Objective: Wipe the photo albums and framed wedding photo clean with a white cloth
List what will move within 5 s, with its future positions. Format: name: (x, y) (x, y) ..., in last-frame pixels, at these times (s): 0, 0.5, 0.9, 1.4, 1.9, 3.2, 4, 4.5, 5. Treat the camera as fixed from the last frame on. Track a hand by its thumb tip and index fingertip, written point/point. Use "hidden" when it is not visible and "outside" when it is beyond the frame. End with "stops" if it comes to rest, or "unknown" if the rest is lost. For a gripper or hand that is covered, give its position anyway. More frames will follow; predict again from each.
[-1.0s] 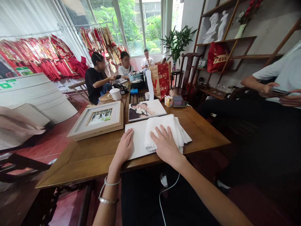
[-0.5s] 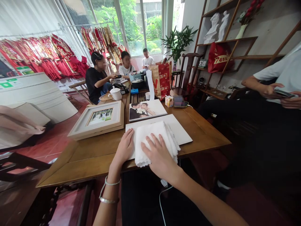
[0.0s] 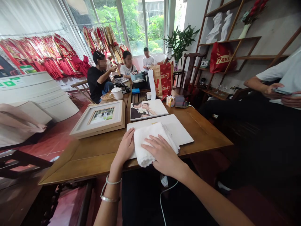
white cloth: (154, 143) (151, 134) (188, 120) (193, 123) (200, 122) (200, 122) hidden hidden hidden
dark wedding photo plaque with white back and stand: (160, 136) (159, 135) (158, 135) (158, 134) (158, 135) (141, 136) (207, 145) (204, 143) (200, 141)
white photo album with couple portrait cover: (148, 110) (148, 110) (148, 110) (148, 110) (148, 110) (148, 110) (149, 108) (150, 116) (146, 132)
left hand: (134, 137)/(137, 130) (133, 137)/(137, 130) (132, 137)/(135, 130) (135, 138)/(131, 131) (134, 138)/(131, 129) unknown
right hand: (154, 158)/(141, 146) (155, 148)/(141, 141) (200, 131)/(187, 119) (196, 135)/(187, 124) (192, 143)/(185, 132) (162, 153)/(151, 138) (236, 141)/(231, 131) unknown

